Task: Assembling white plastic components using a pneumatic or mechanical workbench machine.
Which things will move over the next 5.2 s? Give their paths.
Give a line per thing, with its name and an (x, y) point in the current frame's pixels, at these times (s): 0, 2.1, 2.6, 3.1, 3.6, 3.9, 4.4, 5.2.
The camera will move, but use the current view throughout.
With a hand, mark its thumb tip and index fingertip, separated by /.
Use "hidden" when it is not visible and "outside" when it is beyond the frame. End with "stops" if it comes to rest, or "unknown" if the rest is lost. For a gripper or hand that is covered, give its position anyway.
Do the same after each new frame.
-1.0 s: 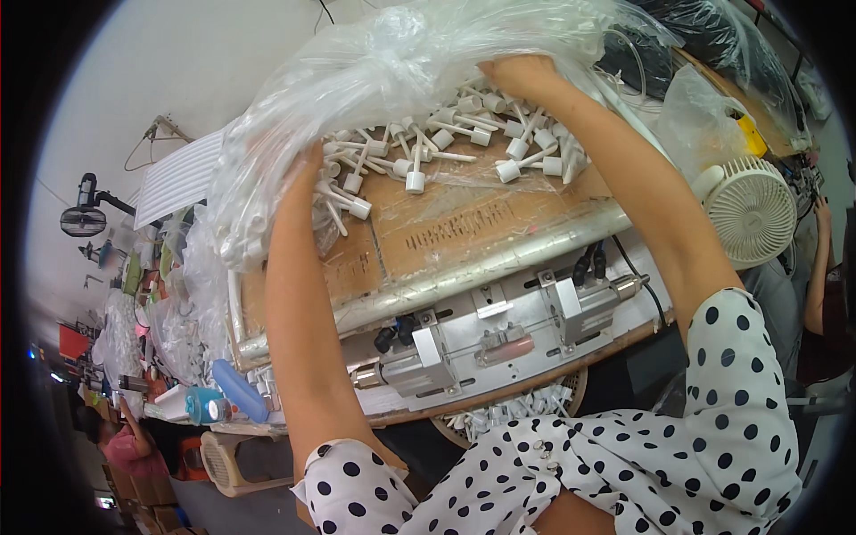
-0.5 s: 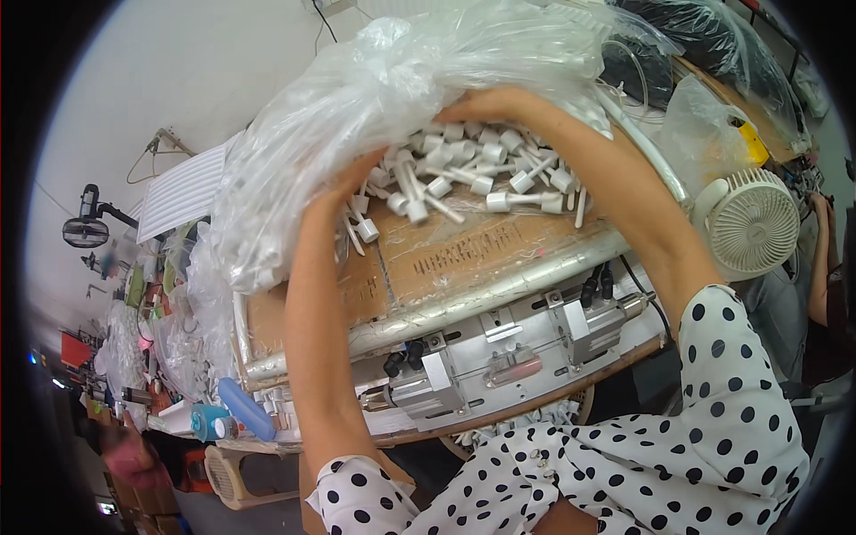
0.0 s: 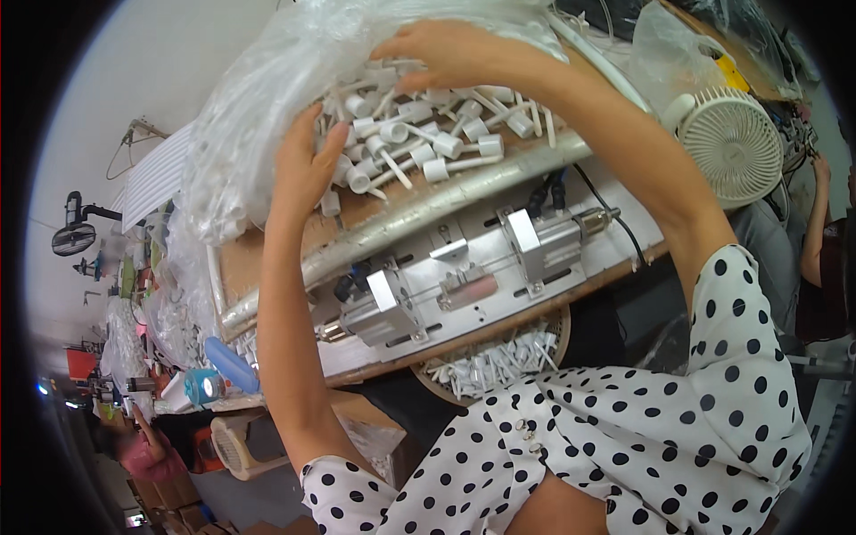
pile of white plastic parts: (421, 131) (372, 171) stops
white plastic stemmed cap: hidden (464, 285) (486, 320) hidden hidden hidden hidden hidden
white plastic stemmed cap: hidden (435, 153) (514, 270) (458, 270) (495, 352) hidden hidden hidden
white plastic stemmed cap: hidden hidden hidden (348, 153) (459, 297) (459, 269) hidden hidden
white plastic stemmed cap: hidden hidden hidden hidden (479, 142) (505, 176) (481, 308) (493, 328)
white plastic stemmed cap: hidden (350, 201) (350, 201) (350, 201) (350, 201) (350, 201) (357, 201) (462, 300)
left hand: (341, 126)/(329, 113) (488, 309)/(477, 292) (429, 227)/(431, 210) (362, 180)/(351, 162) (479, 321)/(466, 303) (490, 304)/(479, 289) (352, 198)/(357, 181) (475, 317)/(464, 298)
right hand: (396, 90)/(375, 61) (442, 156)/(441, 136) (524, 286)/(509, 262) (477, 312)/(477, 309) (498, 145)/(490, 140) (538, 183)/(518, 171) (503, 332)/(497, 310) (470, 143)/(470, 123)

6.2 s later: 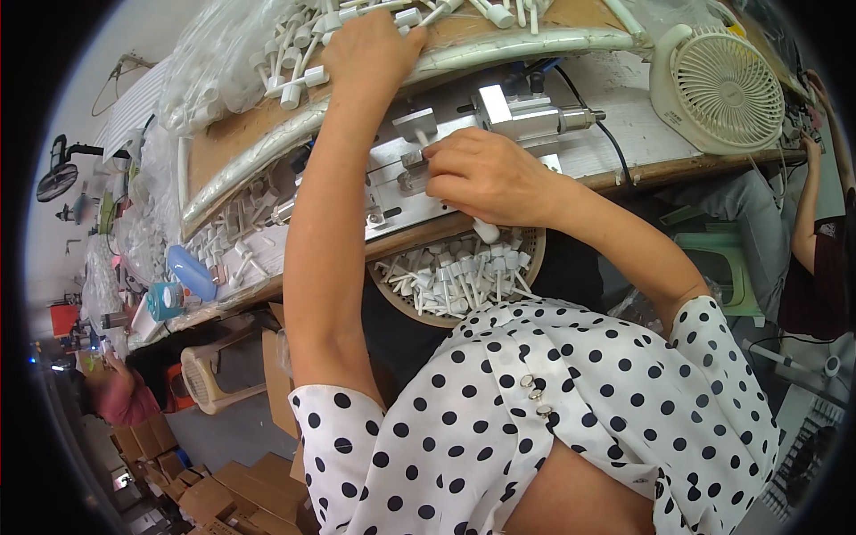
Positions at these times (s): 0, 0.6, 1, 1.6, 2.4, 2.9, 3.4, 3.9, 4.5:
white plastic stemmed cap: (405, 19) (328, 107) (433, 174) (424, 149) hidden hidden hidden hidden hidden
white plastic stemmed cap: hidden hidden (432, 30) (474, 74) (425, 147) (455, 226) hidden hidden hidden
white plastic stemmed cap: hidden hidden (360, 54) (360, 54) (334, 82) (420, 187) (434, 164) hidden hidden
white plastic stemmed cap: hidden hidden hidden hidden hidden (406, 38) (480, 145) (421, 143) hidden
white plastic stemmed cap: hidden hidden hidden hidden hidden (310, 78) (310, 78) (310, 77) (426, 185)
left hand: (423, 29)/(375, 38) (343, 116)/(328, 101) (442, 215)/(442, 187) (443, 205)/(439, 177) (336, 97)/(328, 77) (440, 206)/(426, 189) (440, 160)/(425, 144) (329, 77)/(308, 73) (439, 211)/(432, 188)
right hand: (445, 194)/(443, 188) (436, 175)/(424, 162) (442, 33)/(428, 28) (482, 120)/(483, 75) (441, 216)/(441, 188) (419, 44)/(406, 40) (500, 162)/(489, 138) (443, 191)/(446, 187) (369, 46)/(365, 42)

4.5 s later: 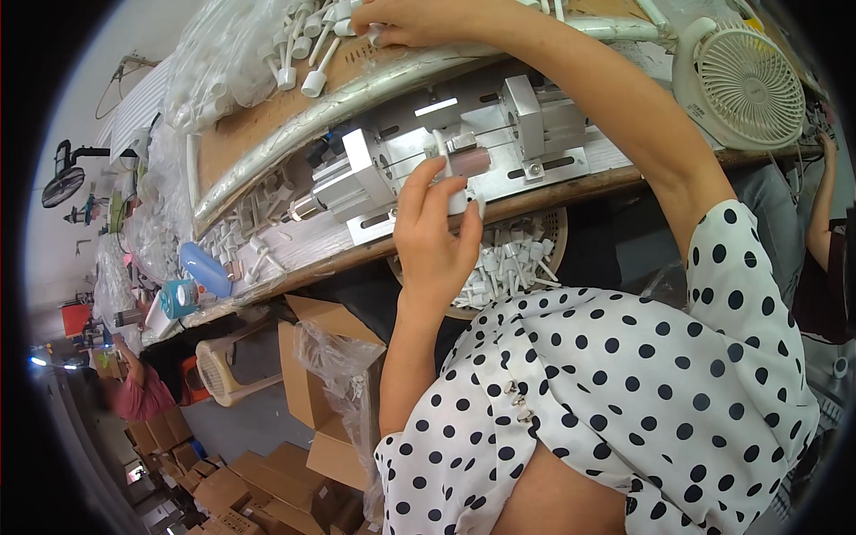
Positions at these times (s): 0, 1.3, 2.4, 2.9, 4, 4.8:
white plastic stemmed cap: (348, 27) (460, 167) hidden hidden hidden hidden
white plastic stemmed cap: hidden hidden (471, 182) (437, 142) hidden hidden
white plastic stemmed cap: hidden hidden (354, 25) (325, 51) (464, 183) hidden
white plastic stemmed cap: hidden hidden hidden hidden (499, 166) (460, 174)
left hand: (464, 204)/(456, 181) (428, 207)/(401, 194) (363, 16)/(343, 13) (333, 49)/(326, 45) (411, 72)/(412, 40) (420, 199)/(407, 180)
right hand: (386, 34)/(380, 30) (491, 101)/(466, 83) (488, 196)/(492, 183) (463, 190)/(458, 173) (509, 193)/(487, 152) (528, 58)/(513, 55)

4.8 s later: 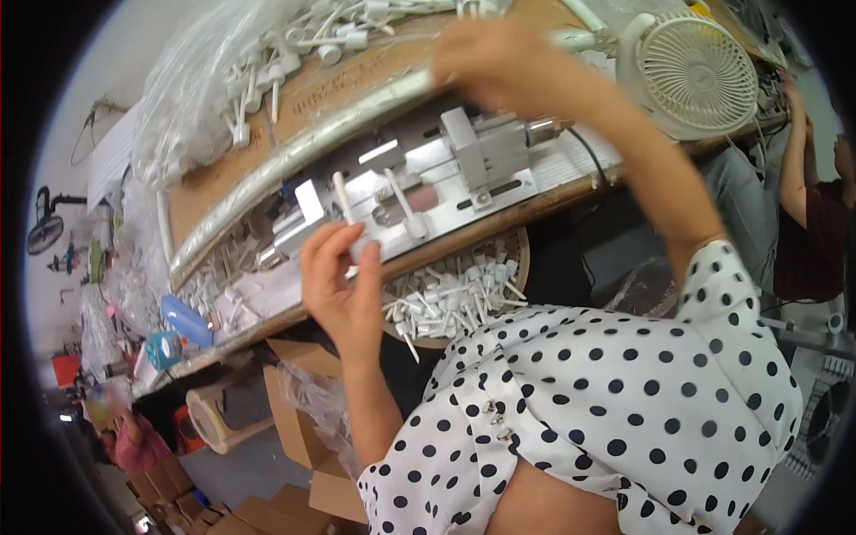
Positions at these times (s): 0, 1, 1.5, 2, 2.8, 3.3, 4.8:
white plastic stemmed cap: (353, 225) (427, 221) hidden hidden hidden hidden hidden
white plastic stemmed cap: hidden (440, 140) (392, 173) (439, 261) hidden hidden hidden
white plastic stemmed cap: hidden hidden (287, 56) (307, 156) (353, 237) (397, 205) hidden
white plastic stemmed cap: hidden hidden hidden (326, 45) (392, 178) hidden hidden
left hand: (372, 240)/(358, 223) (401, 192)/(377, 171) (293, 72)/(271, 87) (309, 166)/(293, 137) (369, 254)/(350, 236) (413, 232)/(397, 211) (296, 81)/(285, 84)
right hand: (462, 87)/(446, 86) (453, 181)/(437, 142) (415, 227)/(418, 214) (354, 44)/(348, 37) (422, 225)/(419, 214) (395, 30)/(394, 20) (424, 124)/(428, 114)

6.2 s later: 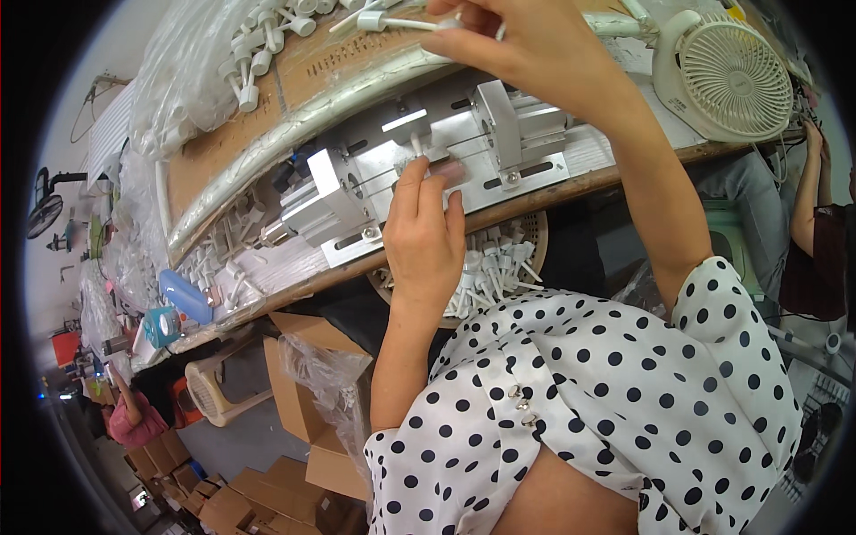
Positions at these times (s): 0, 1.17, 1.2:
white plastic stemmed cap: (435, 25) (444, 184) (444, 184)
left hand: (457, 196)/(445, 180) (396, 213)/(375, 194) (404, 218)/(383, 197)
right hand: (442, 42)/(443, 21) (380, 70)/(358, 51) (375, 49)/(354, 33)

